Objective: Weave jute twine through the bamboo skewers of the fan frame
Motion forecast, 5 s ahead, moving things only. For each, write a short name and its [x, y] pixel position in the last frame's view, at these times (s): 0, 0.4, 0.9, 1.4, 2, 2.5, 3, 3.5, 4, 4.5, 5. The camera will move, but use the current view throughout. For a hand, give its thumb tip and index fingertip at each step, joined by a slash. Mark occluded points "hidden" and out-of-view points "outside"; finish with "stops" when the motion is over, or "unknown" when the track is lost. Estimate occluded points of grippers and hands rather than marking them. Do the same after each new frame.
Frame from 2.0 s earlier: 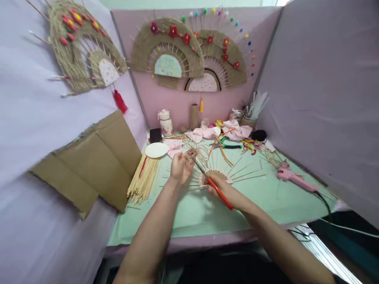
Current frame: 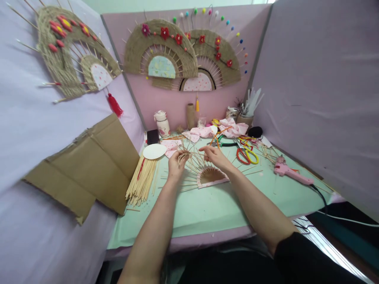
bundle of jute twine: [183, 157] [191, 156] [190, 158] [191, 160] [191, 159] [191, 158] [191, 158] [191, 159] [189, 158] [201, 158] [199, 158]
left hand: [190, 155]/[189, 153] [192, 157]/[190, 155] [193, 156]/[189, 156] [195, 157]/[191, 156] [199, 159]/[200, 155] [195, 157]/[194, 155] [194, 156]/[192, 157] [195, 157]/[195, 157] [194, 155]/[186, 151] [193, 156]/[183, 147] [200, 157]/[199, 150]
right hand: [203, 147]/[199, 151] [208, 147]/[207, 145] [201, 152]/[200, 153] [196, 158]/[194, 158] [197, 158]/[196, 156] [198, 156]/[196, 156] [196, 157]/[196, 157] [196, 158]/[196, 157] [193, 160]/[195, 159] [203, 155]/[203, 155] [197, 158]/[197, 156]

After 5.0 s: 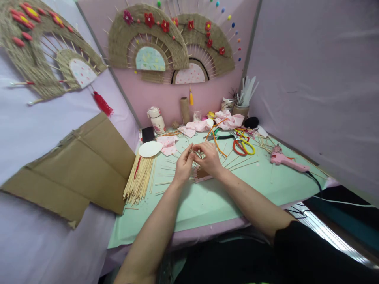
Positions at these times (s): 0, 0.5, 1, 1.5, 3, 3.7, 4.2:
bundle of jute twine: [195, 153] [192, 153] [193, 156] hidden [197, 172] [187, 160] [189, 163]
right hand: [193, 153]/[193, 151] [191, 158]/[191, 149] [201, 144]/[198, 138] [199, 145]/[194, 143] [203, 141]/[201, 145] [189, 157]/[186, 157] [189, 157]/[187, 158]

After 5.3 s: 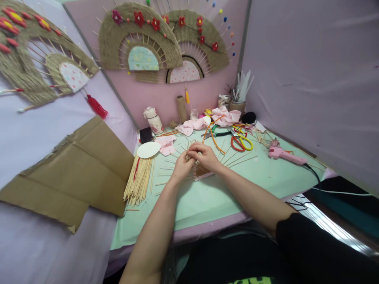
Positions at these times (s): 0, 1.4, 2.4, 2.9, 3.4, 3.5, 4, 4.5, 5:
bundle of jute twine: [194, 164] [192, 162] [193, 167] [192, 165] [192, 164] [191, 162] [191, 160] [190, 157] [189, 155]
left hand: [196, 156]/[197, 150] [191, 152]/[192, 146] [195, 155]/[194, 164] [192, 153]/[188, 165] [193, 153]/[193, 165] [192, 154]/[194, 162] [193, 155]/[194, 146] [191, 154]/[192, 148] [189, 153]/[191, 149]

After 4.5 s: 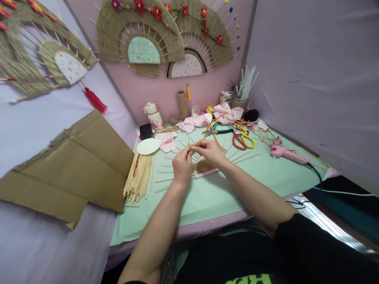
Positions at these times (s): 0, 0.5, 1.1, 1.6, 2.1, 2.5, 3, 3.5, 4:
bundle of jute twine: [191, 155] [190, 152] [192, 157] [194, 161] [195, 160] [192, 162] [196, 162] stops
left hand: [192, 151]/[193, 145] [190, 150]/[192, 146] [194, 151]/[195, 147] [195, 151]/[196, 152] [192, 150]/[192, 147] [190, 151]/[190, 148] [195, 156]/[194, 154] [191, 152]/[192, 153] [191, 150]/[191, 151]
right hand: [192, 148]/[192, 149] [193, 148]/[192, 146] [194, 148]/[194, 148] [192, 149]/[191, 149] [195, 143]/[195, 147] [191, 154]/[195, 157] [197, 148]/[197, 151] stops

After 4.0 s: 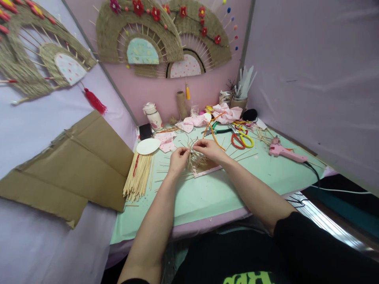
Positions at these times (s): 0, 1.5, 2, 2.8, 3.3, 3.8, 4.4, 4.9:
red and yellow handled scissors: [237, 136] [238, 137] [229, 149] [194, 154] [216, 131] [227, 132] [242, 134] [242, 134]
bundle of jute twine: [195, 159] [173, 154] [167, 155] [166, 158] [170, 162] [181, 175] [213, 184] [218, 186]
left hand: [190, 150]/[190, 151] [172, 144]/[173, 144] [164, 143]/[165, 143] [165, 144]/[166, 145] [170, 147]/[170, 149] [182, 161]/[182, 162] [214, 169]/[212, 172] [217, 177]/[217, 172]
right hand: [193, 148]/[194, 149] [240, 141]/[242, 141] [229, 151]/[224, 157] [191, 146]/[194, 163] [213, 133]/[220, 137] unknown

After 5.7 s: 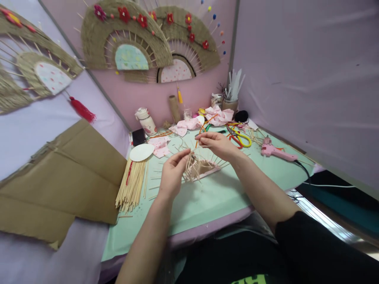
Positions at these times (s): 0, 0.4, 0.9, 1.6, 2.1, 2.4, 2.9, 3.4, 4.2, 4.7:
left hand: [191, 157]/[191, 151] [192, 154]/[191, 150] [192, 156]/[190, 158] [188, 158]/[189, 159] [186, 156]/[187, 156] [188, 157]/[188, 158] [189, 159]/[190, 159] [188, 156]/[189, 159] [185, 153]/[185, 157] [190, 157]/[192, 159]
right hand: [201, 140]/[196, 141] [192, 148]/[192, 147] [190, 153]/[189, 147] [190, 156]/[190, 157] [190, 156]/[190, 158] [188, 151]/[191, 156] [190, 151]/[193, 155] [189, 153]/[191, 156] [188, 155]/[190, 156] [195, 141]/[200, 152]

